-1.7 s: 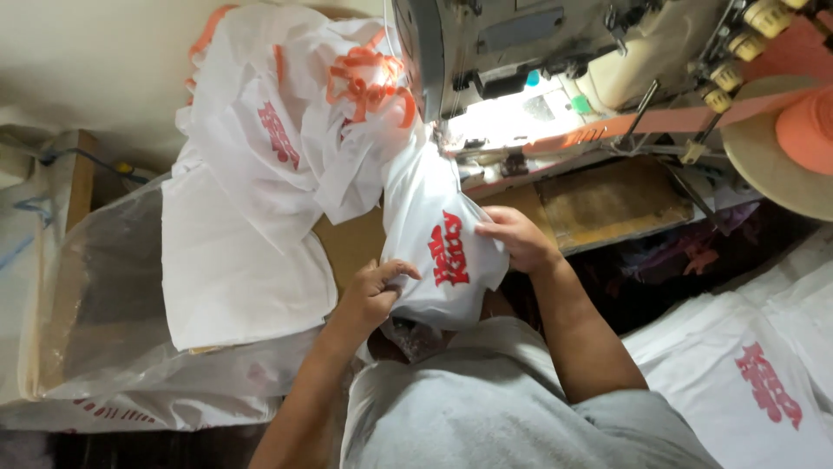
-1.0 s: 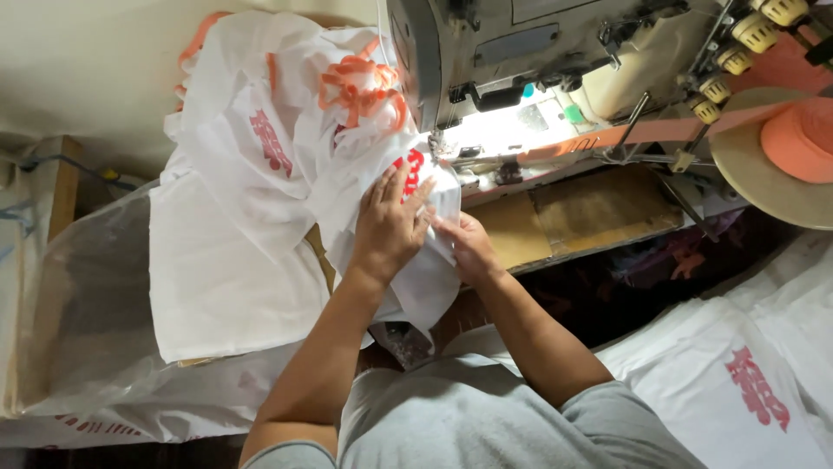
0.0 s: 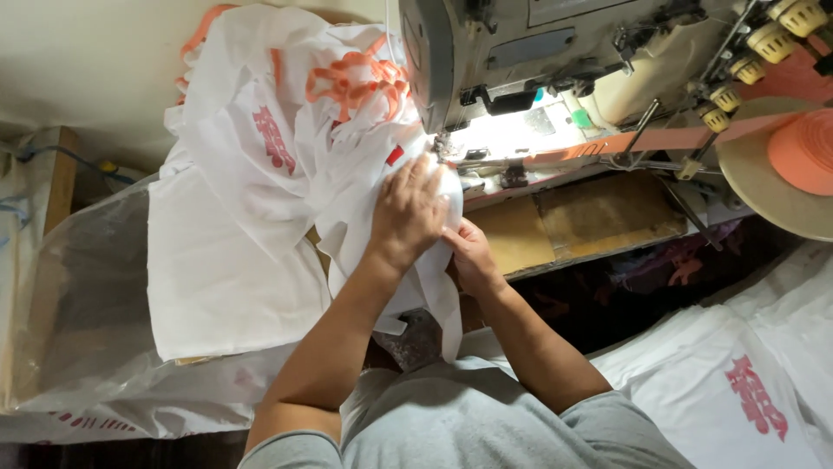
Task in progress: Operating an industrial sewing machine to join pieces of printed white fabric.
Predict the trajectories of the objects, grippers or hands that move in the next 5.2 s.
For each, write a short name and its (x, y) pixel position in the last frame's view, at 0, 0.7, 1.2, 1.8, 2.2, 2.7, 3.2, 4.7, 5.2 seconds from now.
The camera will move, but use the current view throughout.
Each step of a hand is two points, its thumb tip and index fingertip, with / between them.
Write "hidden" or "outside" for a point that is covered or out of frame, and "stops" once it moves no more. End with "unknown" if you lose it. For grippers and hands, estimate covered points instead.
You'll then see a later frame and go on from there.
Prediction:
white printed fabric piece: (391, 215) (413, 217) (430, 237) (403, 184) (374, 163) (368, 150) (333, 72) (351, 131) (351, 131)
white printed fabric piece: (228, 284) (228, 284) (228, 284) (228, 284) (228, 284) (228, 284) (228, 284) (253, 247) (389, 316)
heap of orange-trimmed white fabric: (284, 111) (284, 111) (284, 111) (284, 111) (284, 111) (284, 111) (289, 71) (278, 81) (278, 81)
left hand: (442, 194)/(440, 165) (424, 269)/(420, 250) (397, 297)/(418, 267) (404, 163)/(416, 142) (438, 188)/(423, 156) (351, 149)/(328, 123) (254, 48)/outside (189, 314)/(195, 297) (360, 226)/(366, 186)
right hand: (436, 226)/(438, 230) (460, 207)/(457, 209) (464, 224)/(466, 227) (439, 214)/(440, 209) (455, 198)/(454, 208) (450, 239)/(454, 249) (448, 229)/(451, 239) (329, 260)/(318, 237) (448, 193)/(448, 197)

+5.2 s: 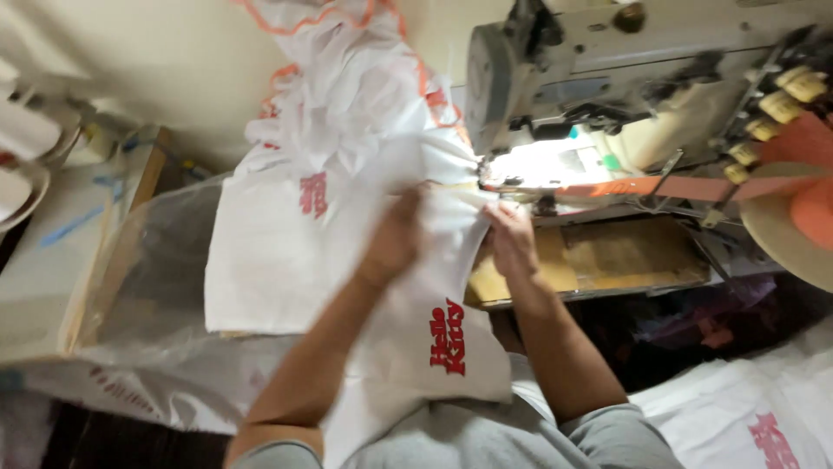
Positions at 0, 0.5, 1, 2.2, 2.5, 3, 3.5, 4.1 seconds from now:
white printed fabric piece: (416, 313) (418, 281) (452, 259) (443, 261) (441, 272) (429, 231) (430, 224) (438, 229)
left hand: (405, 222)/(416, 189) (489, 217)/(490, 192) (488, 219)/(497, 203) (408, 303)/(433, 293) (385, 298)/(411, 290) (385, 196)/(401, 191) (468, 223)/(478, 208) (465, 177)/(462, 152)
right hand: (485, 206)/(484, 210) (481, 230)/(478, 232) (484, 245)/(483, 253) (492, 230)/(485, 220) (492, 244)/(488, 237) (481, 228)/(482, 221) (469, 237)/(467, 232) (475, 234)/(473, 234)

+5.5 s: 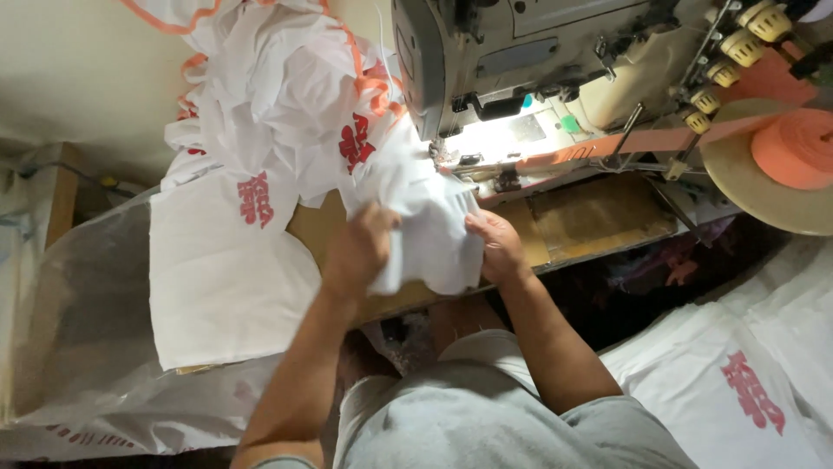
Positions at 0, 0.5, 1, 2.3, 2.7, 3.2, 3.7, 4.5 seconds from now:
white printed fabric piece: (410, 208) (375, 181) (365, 152) (364, 143) (364, 143) (364, 143) hidden hidden
white printed fabric piece: (228, 274) (228, 274) (228, 274) (328, 385) (368, 282) (405, 256) (431, 238) (393, 218)
left hand: (379, 225)/(396, 222) (425, 204)/(424, 174) (410, 152)/(391, 129) (309, 296)/(317, 295) (439, 222)/(441, 187) (427, 167)/(423, 148) (419, 279)/(421, 276) (435, 193)/(430, 164)
right hand: (463, 216)/(464, 221) (431, 220)/(430, 220) (446, 215)/(443, 226) (438, 263)/(446, 284) (439, 220)/(435, 228) (440, 227)/(435, 227) (460, 213)/(464, 226) (447, 203)/(444, 206)

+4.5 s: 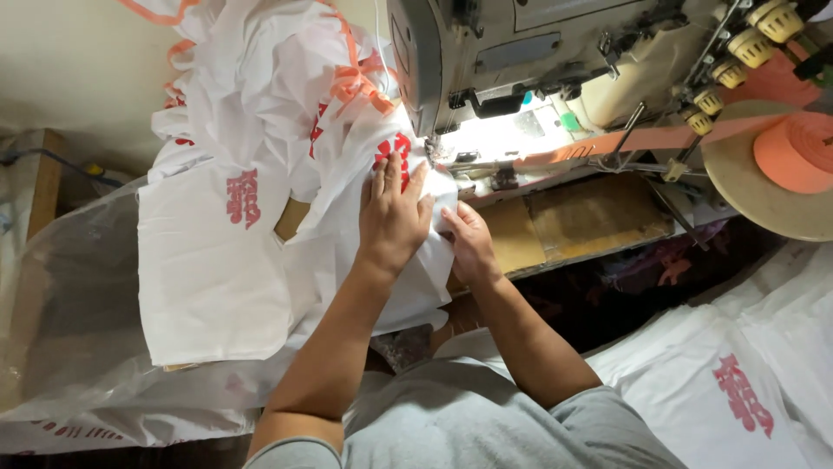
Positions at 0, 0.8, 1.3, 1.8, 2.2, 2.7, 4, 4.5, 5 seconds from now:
white printed fabric piece: (384, 221) (382, 225) (400, 220) (376, 185) (372, 175) (357, 153) (357, 137) (357, 137) hidden
white printed fabric piece: (215, 267) (215, 267) (215, 267) (215, 267) (215, 267) (215, 267) (361, 335) (386, 276) (408, 265)
left hand: (428, 196)/(423, 165) (437, 201)/(437, 172) (434, 238)/(417, 215) (419, 204)/(436, 186) (425, 184)/(405, 149) (348, 149)/(349, 124) (333, 239)/(338, 189) (441, 208)/(443, 175) (437, 207)/(448, 188)
right hand: (440, 206)/(437, 209) (434, 234)/(429, 241) (455, 214)/(453, 226) (430, 214)/(437, 213) (443, 211)/(441, 220) (443, 238)/(444, 245) (449, 187)/(449, 198) (441, 217)/(432, 212) (440, 236)/(434, 238)

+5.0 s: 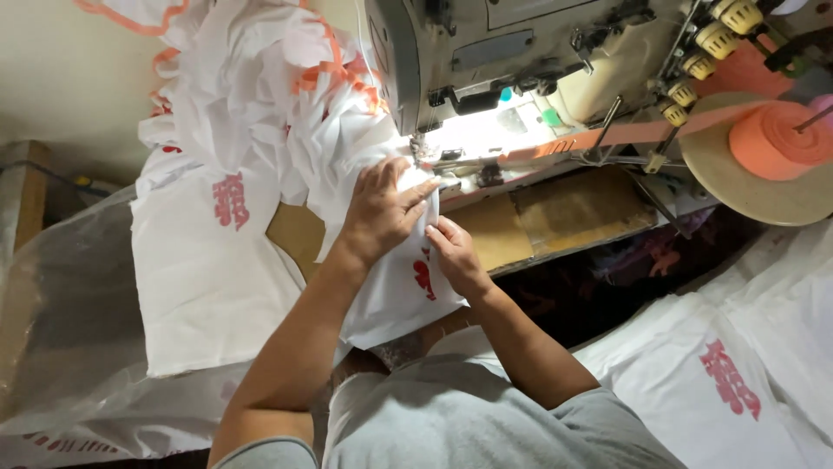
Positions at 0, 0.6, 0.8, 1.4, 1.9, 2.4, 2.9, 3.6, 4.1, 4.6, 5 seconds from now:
white printed fabric piece: (397, 261) (397, 257) (409, 274) (398, 271) (378, 235) (378, 236) (378, 223) (386, 230) (390, 222) (364, 199) (358, 177)
left hand: (424, 203)/(434, 184) (361, 298)/(374, 296) (374, 303)/(379, 292) (338, 301)/(355, 292) (324, 174)/(340, 170) (416, 195)/(411, 163) (401, 174)/(396, 144) (397, 161)/(381, 133) (386, 268)/(399, 254) (413, 212)/(425, 187) (415, 185)/(396, 150)
right hand: (428, 232)/(423, 234) (479, 271)/(461, 267) (475, 225)/(470, 221) (442, 253)/(436, 241) (432, 221)/(427, 216) (423, 208)/(422, 209) (411, 240)/(410, 245) (430, 225)/(427, 234) (448, 217)/(448, 223) (416, 222)/(420, 217) (430, 205)/(428, 213)

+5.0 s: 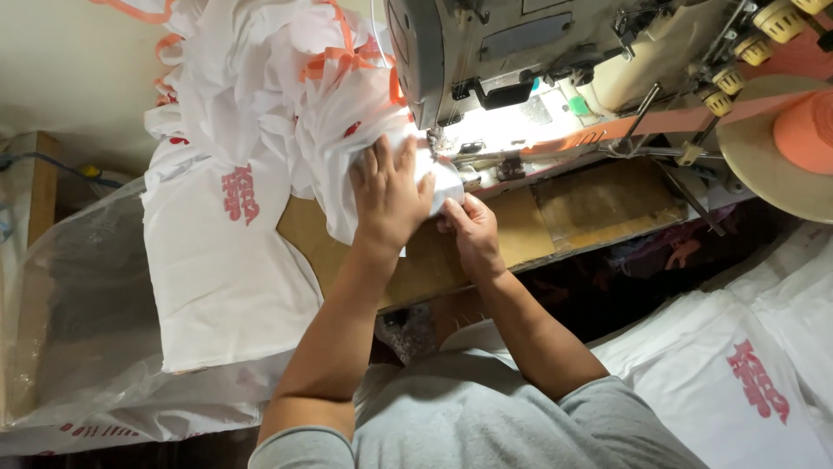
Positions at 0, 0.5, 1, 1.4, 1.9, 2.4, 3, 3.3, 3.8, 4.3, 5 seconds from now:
white printed fabric piece: (371, 169) (353, 130) (343, 172) (349, 194) (345, 184) (339, 191) (337, 199) (325, 205) (343, 217) (347, 234) (347, 268)
small dark thread snips: hidden hidden hidden hidden hidden hidden hidden (680, 239) (502, 260) (415, 176) (494, 289)
left hand: (430, 179)/(411, 141) (381, 130)/(367, 99) (316, 164)/(303, 147) (365, 184)/(363, 155) (331, 137)/(322, 91) (327, 139)/(336, 131) (337, 167)/(338, 167) (400, 157)/(405, 131) (394, 184)/(398, 179) (408, 224)/(411, 213) (458, 294)/(461, 291)
right hand: (446, 199)/(444, 208) (458, 231)/(459, 237) (506, 226)/(501, 231) (691, 190)/(689, 172) (697, 187)/(701, 173) (750, 180)/(742, 165) (720, 213)/(726, 195) (670, 248)/(680, 229) (502, 259)/(491, 234) (418, 184)/(421, 179) (484, 292)/(479, 283)

